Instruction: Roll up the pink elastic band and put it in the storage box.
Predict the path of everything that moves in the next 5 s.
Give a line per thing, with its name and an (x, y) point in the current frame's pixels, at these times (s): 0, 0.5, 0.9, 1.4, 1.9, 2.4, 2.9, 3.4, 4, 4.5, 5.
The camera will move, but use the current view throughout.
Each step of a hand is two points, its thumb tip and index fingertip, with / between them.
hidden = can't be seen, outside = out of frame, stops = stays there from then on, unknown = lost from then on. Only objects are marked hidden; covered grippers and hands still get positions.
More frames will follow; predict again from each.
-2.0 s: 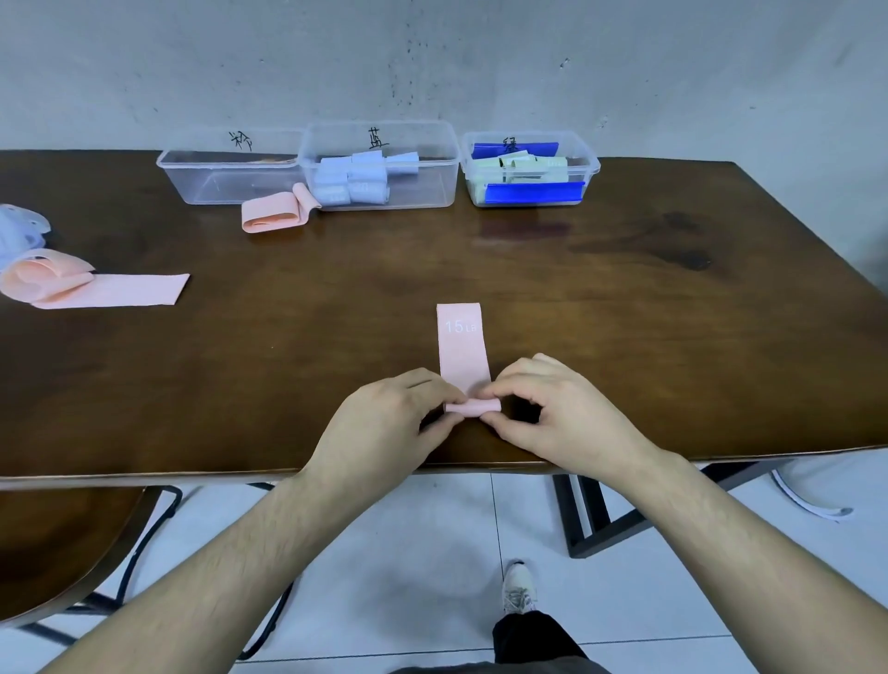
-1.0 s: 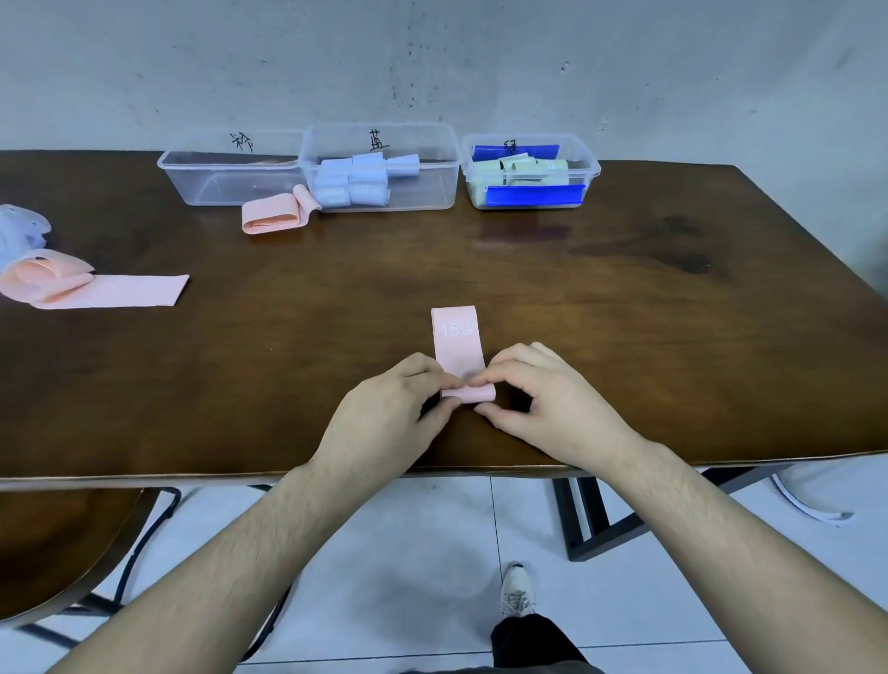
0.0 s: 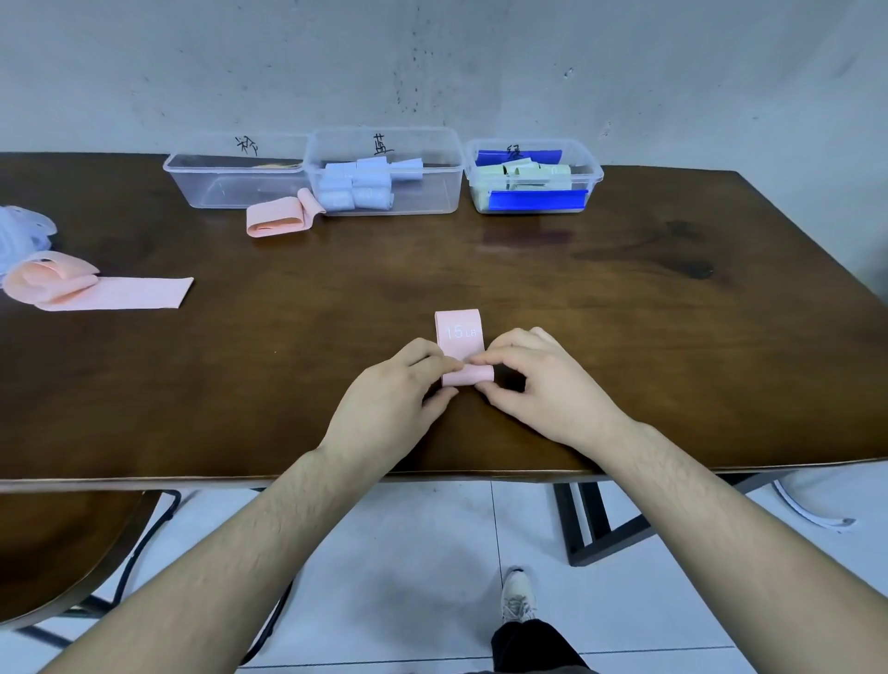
pink elastic band: (463, 352) (468, 386) (468, 382) (468, 376) (469, 370) (469, 363) (468, 356) (468, 348) (437, 318) (371, 259) (306, 190)
left hand: (450, 388)/(457, 368) (449, 424)/(454, 409) (452, 405)/(456, 388) (452, 400)/(461, 385) (449, 388)/(458, 375) (446, 380)/(454, 366) (444, 369)/(454, 354) (457, 354)/(461, 334) (408, 304)/(428, 299) (348, 246)/(373, 250) (309, 202)/(329, 195)
right hand: (480, 382)/(467, 361) (486, 424)/(478, 407) (487, 419)/(473, 394) (487, 405)/(475, 383) (485, 395)/(474, 367) (483, 378)/(473, 355) (482, 365)/(473, 342) (480, 356)/(476, 326) (437, 320)/(432, 298) (366, 248)/(367, 249) (302, 181)/(300, 171)

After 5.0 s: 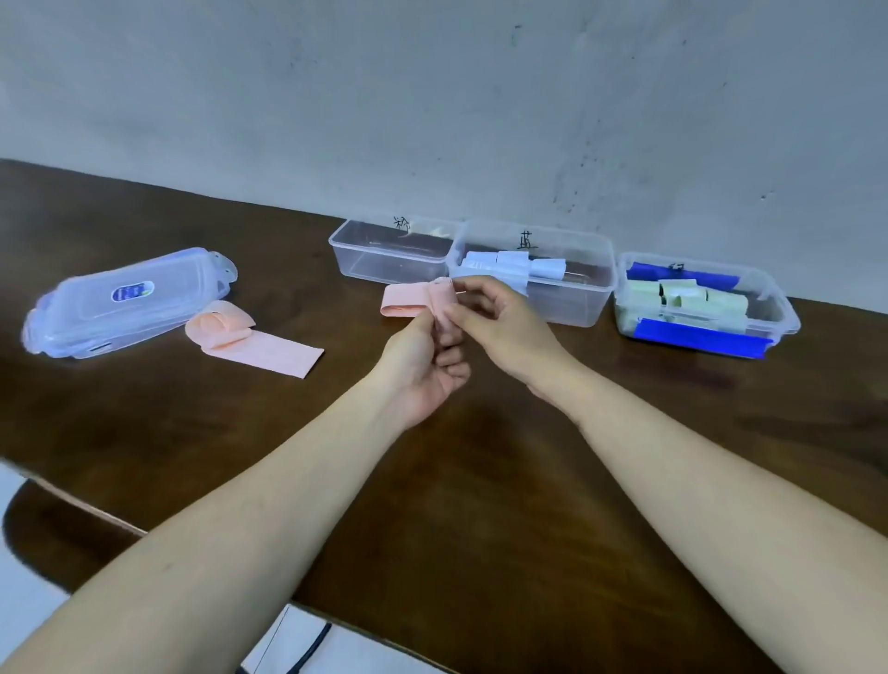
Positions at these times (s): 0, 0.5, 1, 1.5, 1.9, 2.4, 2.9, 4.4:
pink elastic band: (444, 306) (395, 226) (380, 242) (366, 247) stops
pink elastic band: (411, 299) (411, 299) (411, 299) (411, 299) (411, 299) (411, 299) (411, 299) (413, 323)
left hand: (443, 313)/(465, 313) (345, 232)/(354, 235) (338, 232)/(352, 237) (331, 233)/(347, 229) (335, 232)/(349, 230) (335, 231)/(350, 232) (334, 227)/(341, 233) (388, 299)/(405, 302)
right hand: (442, 301)/(443, 289) (387, 222)/(389, 219) (382, 253)/(386, 234) (371, 252)/(380, 234) (362, 245)/(377, 237) (377, 243)/(372, 243) (375, 251)/(371, 245) (420, 323)/(433, 335)

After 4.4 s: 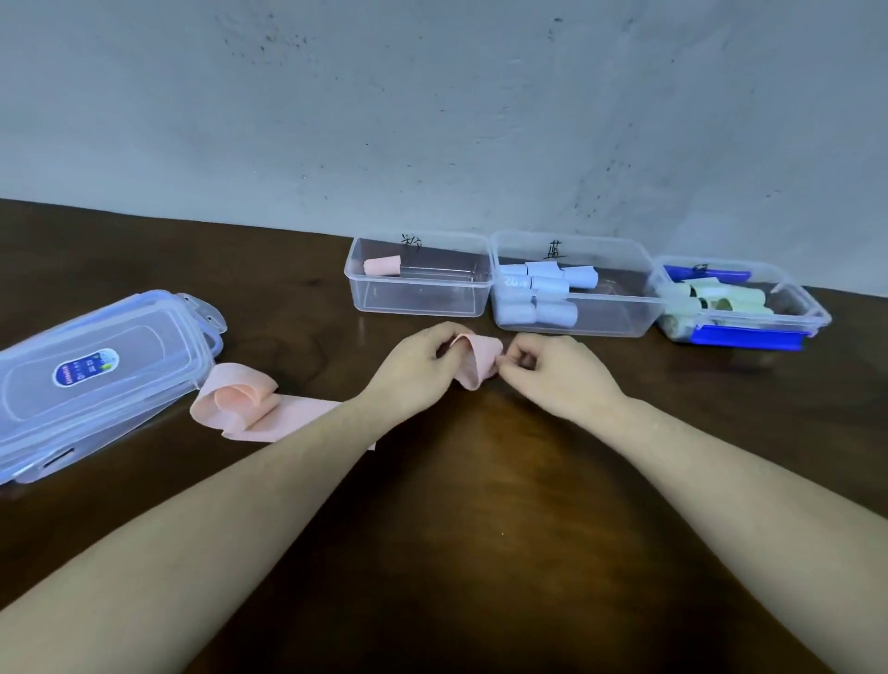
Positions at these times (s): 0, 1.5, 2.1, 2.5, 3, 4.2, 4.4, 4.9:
pink elastic band: (476, 359) (614, 504) (603, 498) (633, 512) (647, 519) (644, 513) (644, 510) (637, 505)
left hand: (460, 339)/(476, 339) (644, 422)/(635, 423) (610, 412)/(605, 411) (682, 587)/(679, 574) outside/(683, 666) (682, 667)/(682, 648) (680, 651)/(678, 637) (667, 627)/(673, 618)
right hand: (500, 361)/(518, 374) (665, 430)/(652, 458) (639, 431)/(650, 431) (678, 565)/(684, 562) outside outside/(686, 651) (706, 666)/(688, 649) (695, 641)/(674, 635)

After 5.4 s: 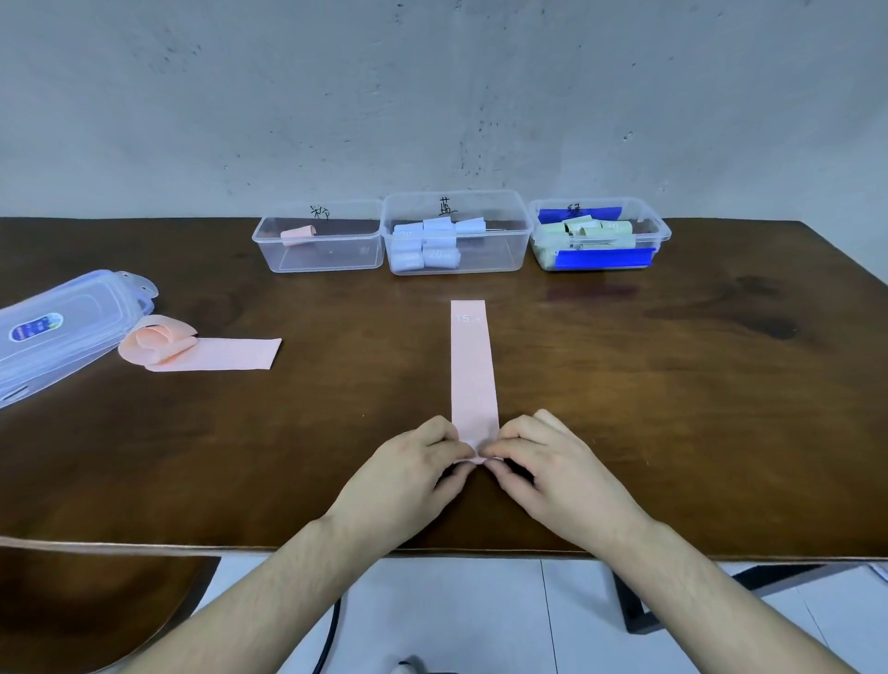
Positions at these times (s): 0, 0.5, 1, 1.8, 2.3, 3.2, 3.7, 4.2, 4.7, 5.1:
pink elastic band: (473, 382) (473, 379) (473, 376) (478, 374) (477, 372) (476, 367) (476, 363) (477, 361) (489, 394) (489, 394)
left hand: (476, 459)/(477, 458) (469, 445)/(474, 445) (472, 447)/(473, 442) (468, 439)/(475, 435) (468, 444)/(476, 433) (467, 432)/(469, 423) (464, 425)/(470, 411) (461, 419)/(471, 408) (476, 459)/(482, 448) (474, 456)/(484, 442)
right hand: (489, 462)/(474, 454) (488, 452)/(475, 447) (483, 452)/(477, 445) (489, 444)/(482, 442) (490, 443)/(478, 427) (490, 431)/(480, 421) (489, 423)/(478, 410) (486, 418)/(477, 405) (505, 462)/(493, 448) (503, 462)/(490, 442)

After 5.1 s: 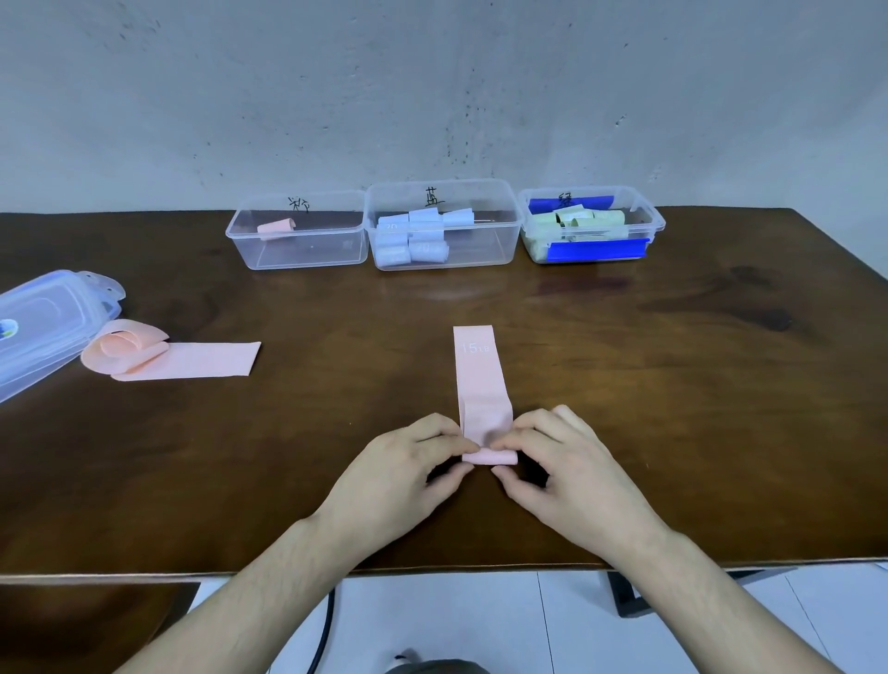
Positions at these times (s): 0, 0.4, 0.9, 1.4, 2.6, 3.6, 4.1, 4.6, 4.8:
pink elastic band: (483, 399) (481, 394) (481, 387) (480, 382) (464, 382) (464, 372) (463, 368) (467, 410) (465, 411)
left hand: (468, 466)/(478, 450) (463, 459)/(476, 442) (464, 443)/(478, 428) (472, 434)/(480, 420) (465, 416)/(476, 412) (466, 401)/(475, 383) (457, 403)/(466, 379) (464, 446)/(475, 428) (460, 445)/(474, 421)
right hand: (498, 471)/(485, 450) (501, 463)/(488, 428) (500, 449)/(488, 420) (501, 436)/(488, 420) (493, 412)/(475, 399) (489, 404)/(476, 389) (486, 396)/(474, 374) (493, 441)/(479, 421) (491, 435)/(473, 412)

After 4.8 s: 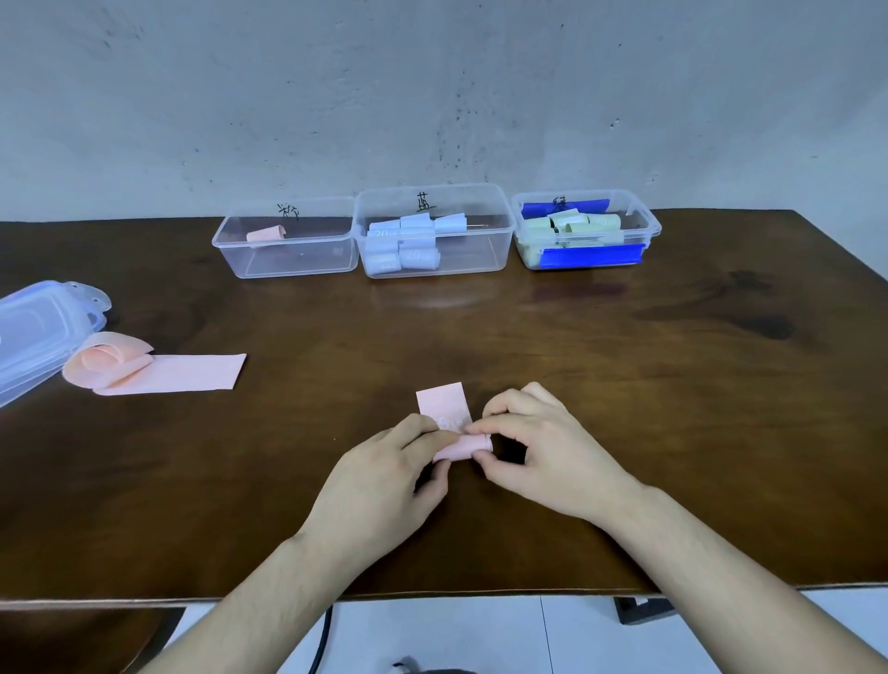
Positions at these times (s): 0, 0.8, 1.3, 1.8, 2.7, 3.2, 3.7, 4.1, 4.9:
pink elastic band: (451, 427) (452, 412) (449, 402) (448, 380) (387, 363) (329, 316) (254, 256) (245, 220) (250, 242)
left hand: (445, 463)/(461, 438) (438, 447)/(447, 413) (436, 414)/(445, 390) (434, 383)/(428, 367) (392, 361)/(382, 336) (327, 324)/(340, 308) (250, 267)/(253, 244) (242, 227)/(237, 211) (225, 212)/(228, 205)
right hand: (478, 452)/(460, 428) (473, 435)/(468, 412) (465, 409)/(456, 397) (455, 387)/(473, 390) (370, 411)/(373, 317) (318, 344)/(312, 290) (268, 264)/(266, 249) (264, 226)/(273, 201) (266, 247)/(269, 230)

